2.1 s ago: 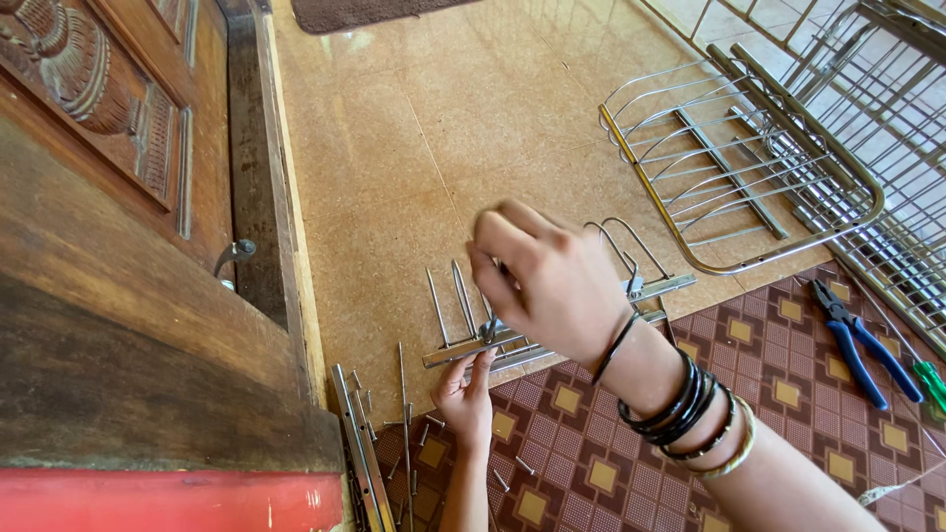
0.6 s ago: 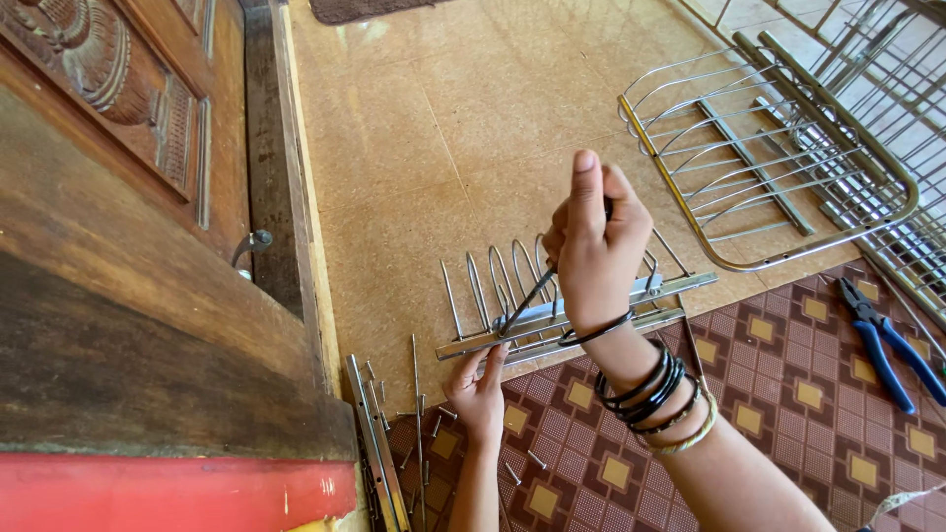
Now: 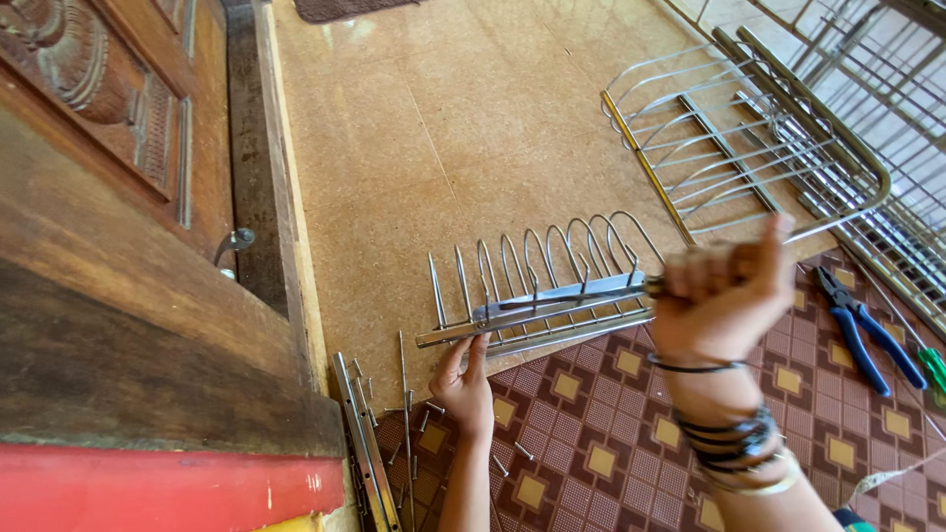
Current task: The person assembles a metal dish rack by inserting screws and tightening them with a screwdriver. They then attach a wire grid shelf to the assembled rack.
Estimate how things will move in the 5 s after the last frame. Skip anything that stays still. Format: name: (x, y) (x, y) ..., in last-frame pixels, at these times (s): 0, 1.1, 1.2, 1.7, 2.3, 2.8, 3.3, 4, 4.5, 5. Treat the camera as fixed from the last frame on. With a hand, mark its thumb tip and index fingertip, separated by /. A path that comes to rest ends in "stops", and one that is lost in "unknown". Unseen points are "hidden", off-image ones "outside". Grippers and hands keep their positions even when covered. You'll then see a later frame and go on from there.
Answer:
dark-handled screwdriver: (628, 290) (657, 380) (655, 381) (753, 332) (709, 233) (695, 231) (701, 225) (699, 222) (655, 221) (697, 212)
left hand: (483, 339)/(479, 331) (627, 311)/(619, 298) (620, 308)/(614, 297) stops
right hand: (789, 219)/(748, 279) (695, 381)/(703, 365) (697, 381)/(703, 365) (843, 316)/(844, 309) (738, 196)/(750, 183) (716, 187)/(729, 167) (727, 174)/(737, 167) (715, 173)/(722, 162) (632, 206)/(633, 171) (727, 149)/(702, 136)

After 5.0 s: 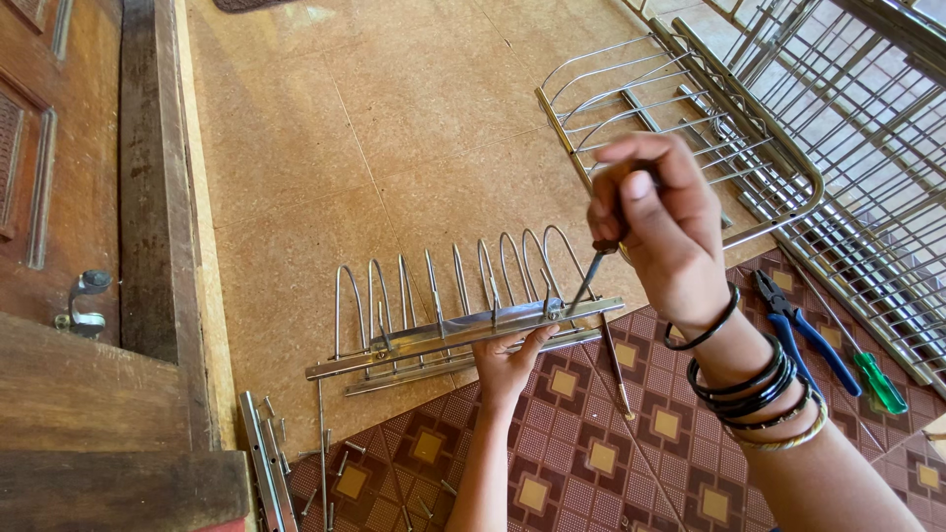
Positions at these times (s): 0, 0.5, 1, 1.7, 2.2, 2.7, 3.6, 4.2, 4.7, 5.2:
dark-handled screwdriver: (603, 248) (613, 272) (609, 272) (598, 266) (594, 267) (546, 275) (604, 264) (597, 263) (575, 271) (553, 270)
right hand: (632, 177)/(607, 160) (688, 169)/(684, 249) (681, 164)/(678, 245) (668, 199)/(661, 238) (658, 193)/(654, 235) (550, 243)/(528, 258) (675, 164)/(654, 227) (665, 167)/(649, 229) (623, 220)/(594, 243) (536, 250)/(531, 212)

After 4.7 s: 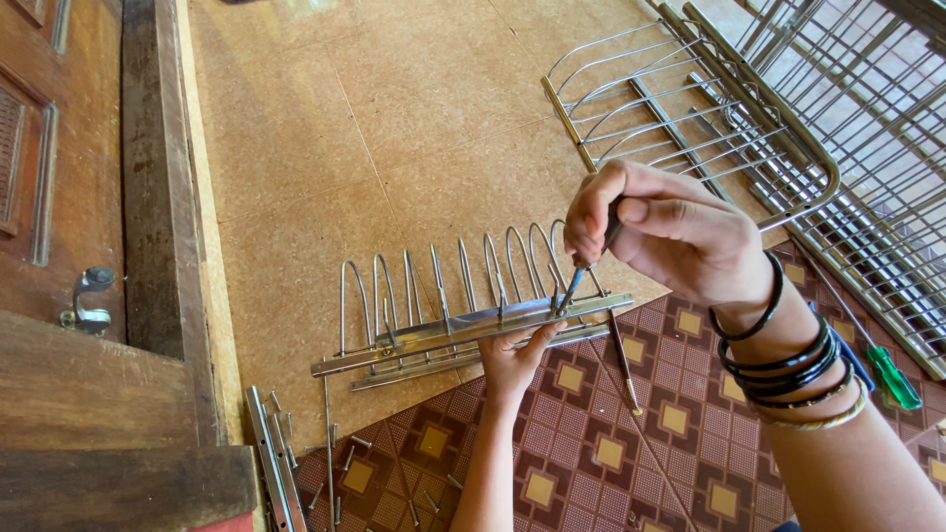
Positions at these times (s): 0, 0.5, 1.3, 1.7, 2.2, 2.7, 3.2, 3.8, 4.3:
dark-handled screwdriver: (584, 262) (562, 261) (617, 260) (612, 264) (601, 259) (660, 258) (583, 265) (596, 248) (616, 260)
right hand: (634, 209)/(604, 233) (544, 241)/(539, 201) (699, 161)/(680, 236) (689, 172)/(675, 244) (667, 183)/(654, 221) (784, 182)/(750, 232) (583, 243)/(589, 255) (607, 130)/(608, 205) (671, 160)/(656, 225)

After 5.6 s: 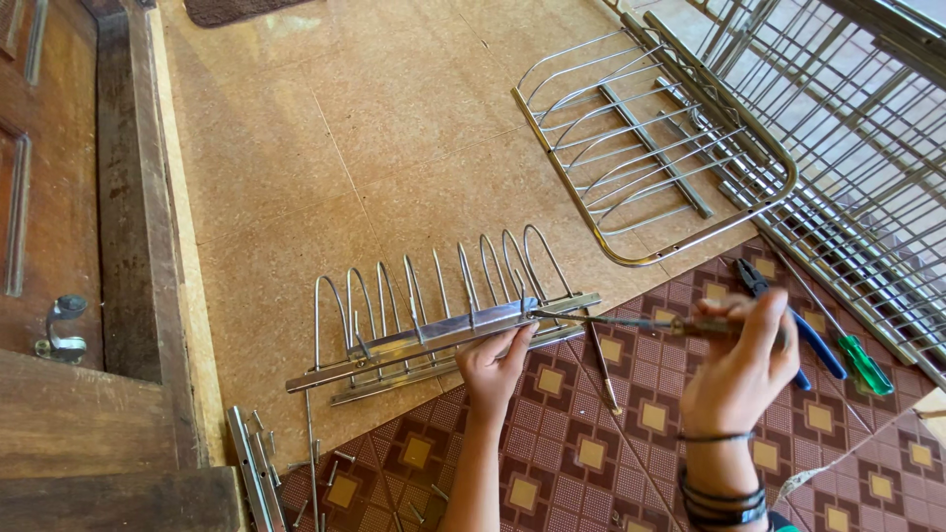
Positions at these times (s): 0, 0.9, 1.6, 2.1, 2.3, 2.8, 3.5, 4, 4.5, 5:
dark-handled screwdriver: (668, 325) (627, 354) (631, 358) (628, 363) (627, 365) (629, 362) (631, 368) (630, 367) (639, 363) (639, 363)
small steel plate rack with wire loops: (442, 316) (430, 314) (451, 326) (446, 313) (444, 313) (455, 293) (446, 271) (448, 277) (458, 275) (460, 270)
left hand: (530, 326)/(527, 319) (564, 349)/(559, 346) (491, 366)/(480, 346) (463, 332)/(451, 310) (456, 346)/(451, 312) (441, 359)/(463, 327) (454, 347)/(456, 328) (429, 368)/(426, 349) (403, 350)/(398, 348) (402, 347)/(403, 347)
right hand: (778, 298)/(734, 331) (623, 388)/(636, 389) (617, 395)/(619, 385) (611, 403)/(614, 392) (610, 405)/(611, 394) (610, 404)/(612, 394) (613, 405)/(614, 398) (611, 404)/(613, 397) (553, 379)/(561, 352) (518, 336)/(512, 321)

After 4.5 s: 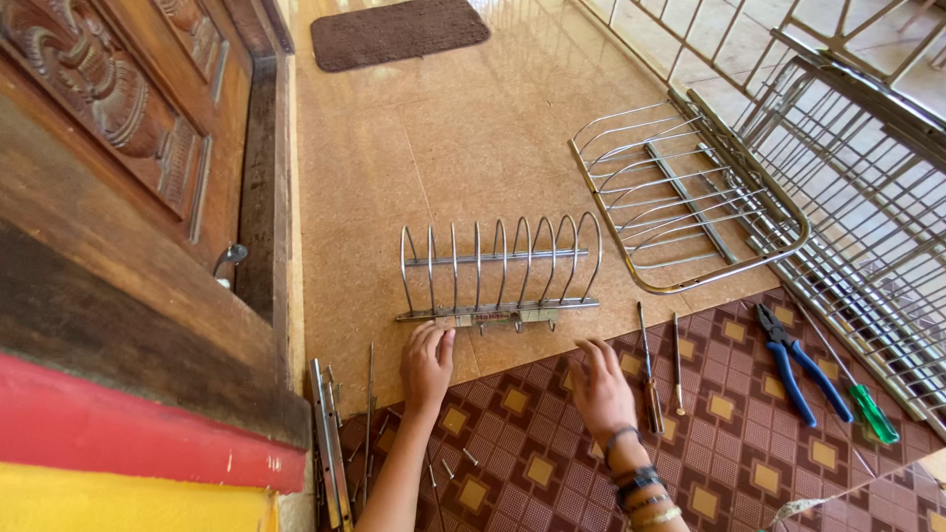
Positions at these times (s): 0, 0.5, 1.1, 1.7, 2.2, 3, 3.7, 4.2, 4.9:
dark-handled screwdriver: (649, 372) (649, 372) (649, 372) (645, 338) (621, 350) (472, 284) (450, 290) (461, 277) (473, 291)
right hand: (572, 367)/(581, 346) (546, 332)/(542, 320) (548, 324)/(544, 316) (637, 346)/(657, 335) (619, 335)/(628, 336) (491, 264)/(494, 270) (461, 282)/(464, 276) (472, 268)/(474, 266) (480, 278)/(484, 273)

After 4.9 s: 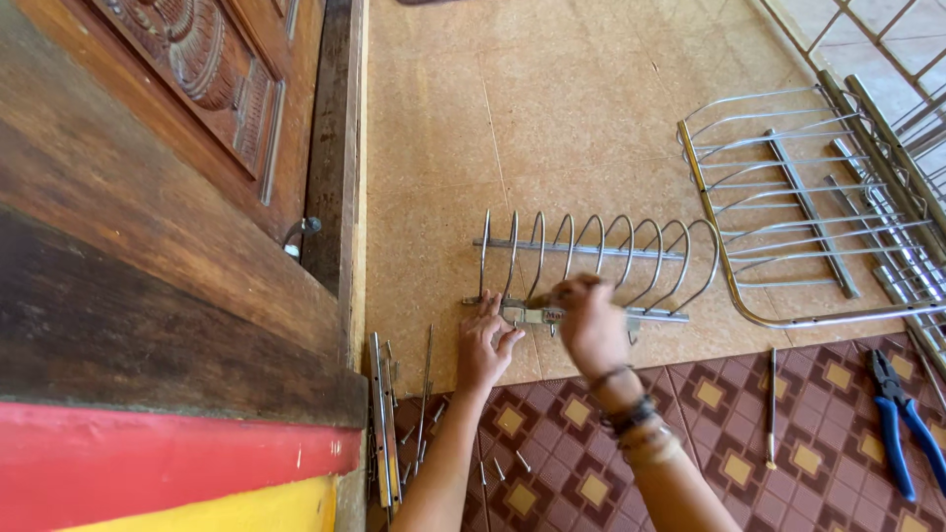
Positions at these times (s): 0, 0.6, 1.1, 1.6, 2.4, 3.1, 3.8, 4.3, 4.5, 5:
dark-handled screwdriver: (559, 299) (572, 287) (573, 312) (650, 308) (592, 304) (599, 289) (649, 301) (642, 309) (668, 311) (729, 359)
left hand: (519, 326)/(503, 338) (520, 327)/(502, 335) (521, 327)/(503, 337) (543, 339)/(542, 318) (543, 345)/(550, 317) (542, 347)/(550, 320) (538, 341)/(547, 313) (538, 337)/(547, 310) stops
right hand: (567, 284)/(572, 279) (571, 287)/(571, 276) (586, 289)/(590, 282) (675, 285)/(671, 279) (607, 251)/(607, 295) (611, 253)/(613, 284) (696, 264)/(688, 306) (673, 255)/(666, 296) (714, 266)/(694, 309) (789, 383)/(766, 378)

